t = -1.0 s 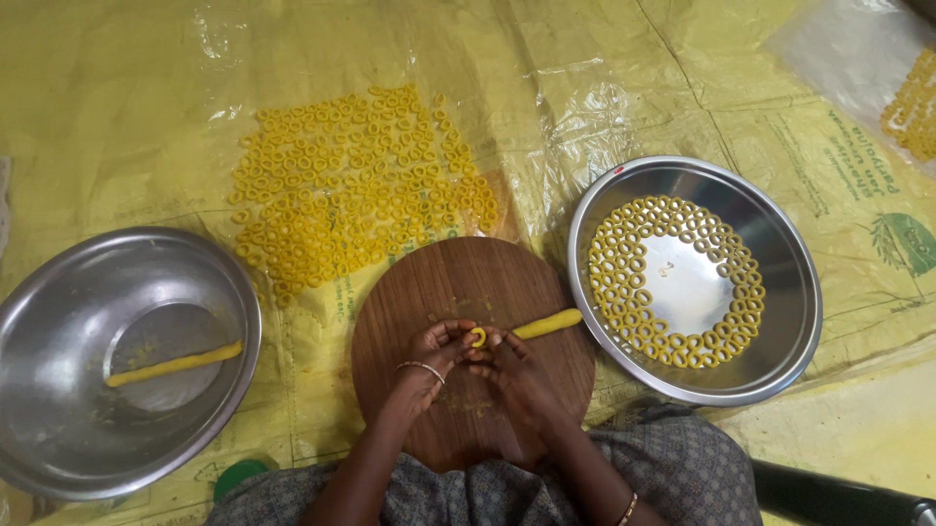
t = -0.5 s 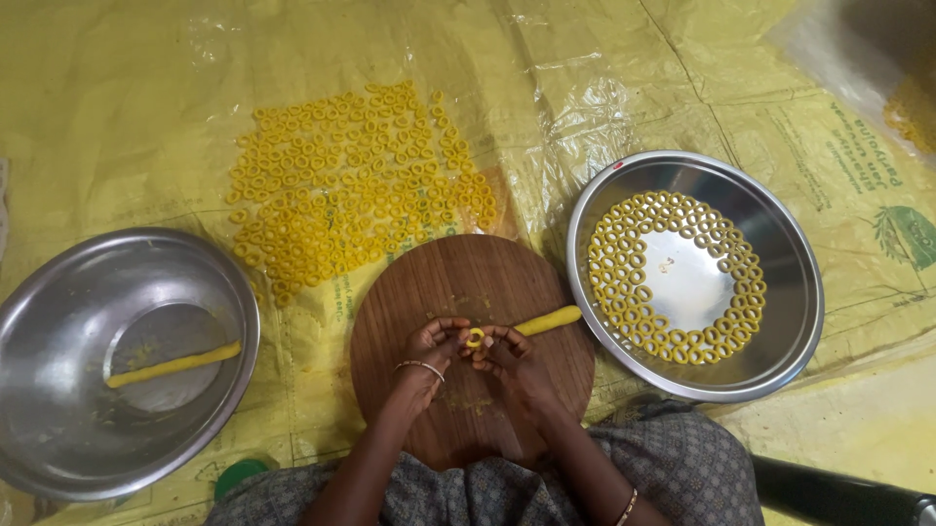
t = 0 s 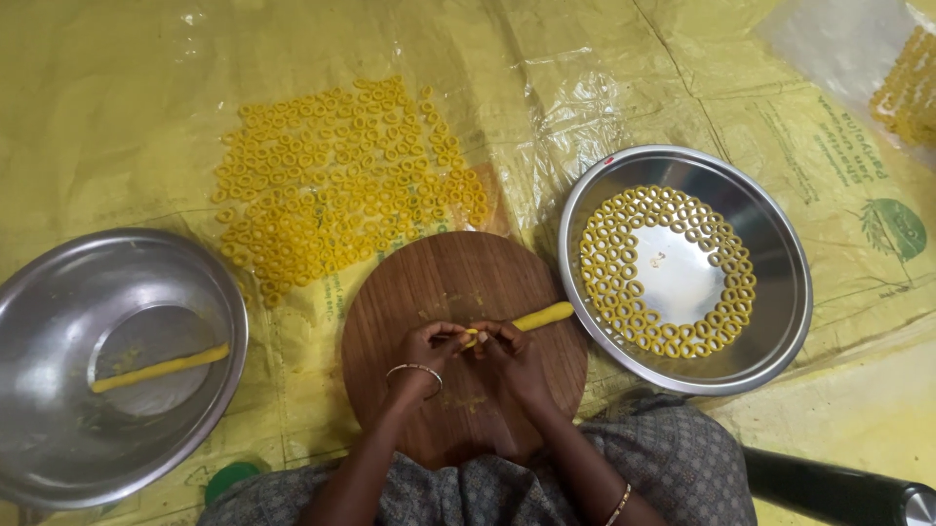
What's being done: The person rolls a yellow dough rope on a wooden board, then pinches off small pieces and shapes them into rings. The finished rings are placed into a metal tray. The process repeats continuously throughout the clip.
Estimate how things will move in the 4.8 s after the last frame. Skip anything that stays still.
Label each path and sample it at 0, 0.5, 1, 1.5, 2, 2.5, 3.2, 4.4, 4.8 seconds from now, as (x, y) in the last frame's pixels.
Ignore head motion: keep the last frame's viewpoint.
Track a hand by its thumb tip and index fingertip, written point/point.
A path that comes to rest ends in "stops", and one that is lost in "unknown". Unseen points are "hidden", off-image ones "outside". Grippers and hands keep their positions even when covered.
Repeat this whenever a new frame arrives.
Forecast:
small yellow dough ring: (471, 338) (474, 332) (473, 331) (614, 294) (700, 297) hidden hidden hidden hidden
right hand: (483, 335)/(475, 327) (490, 331)/(481, 327) (493, 331)/(484, 327) (598, 291)/(600, 282) (692, 293)/(690, 295) (703, 306)/(701, 304) (709, 307)/(703, 308) stops

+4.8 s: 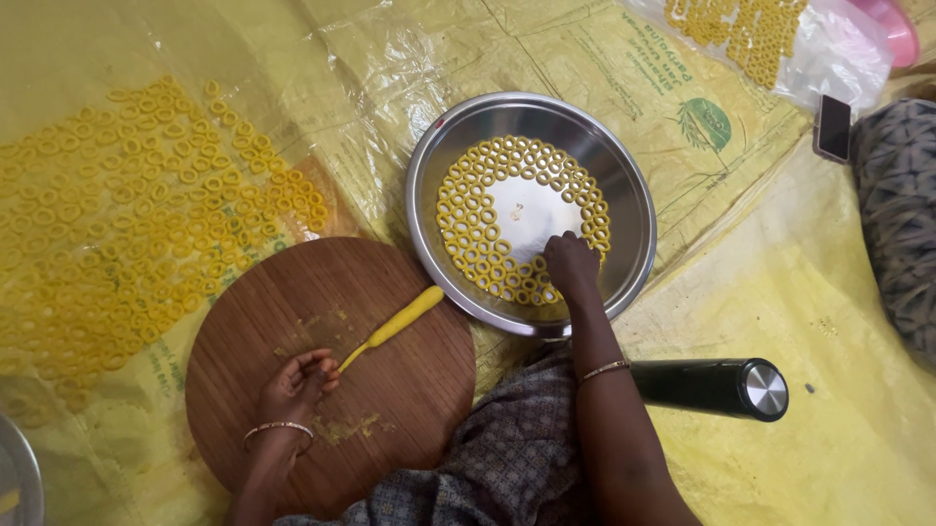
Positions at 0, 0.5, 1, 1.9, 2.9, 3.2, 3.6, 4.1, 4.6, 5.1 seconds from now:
tapered yellow dough rope: (392, 326) (392, 326) (392, 326) (350, 320) (324, 366) (335, 364) (326, 348) (328, 368) (334, 359) (326, 353)
round steel tray of dough rings: (531, 215) (540, 212) (528, 215) (517, 235) stops
left hand: (328, 361)/(329, 354) (335, 352)/(336, 341) (329, 357)/(330, 345) (300, 361)/(295, 351) (249, 416)/(250, 390) (225, 411)/(220, 400) (189, 420)/(183, 408) (202, 410)/(191, 403) stops
right hand: (547, 253)/(549, 255) (539, 330)/(537, 318) (483, 312)/(494, 288) (381, 319)/(358, 301) (352, 381)/(326, 350) (297, 452)/(274, 405) (272, 417)/(248, 372) (297, 444)/(282, 390) (294, 435)/(279, 385) (284, 417)/(269, 366)

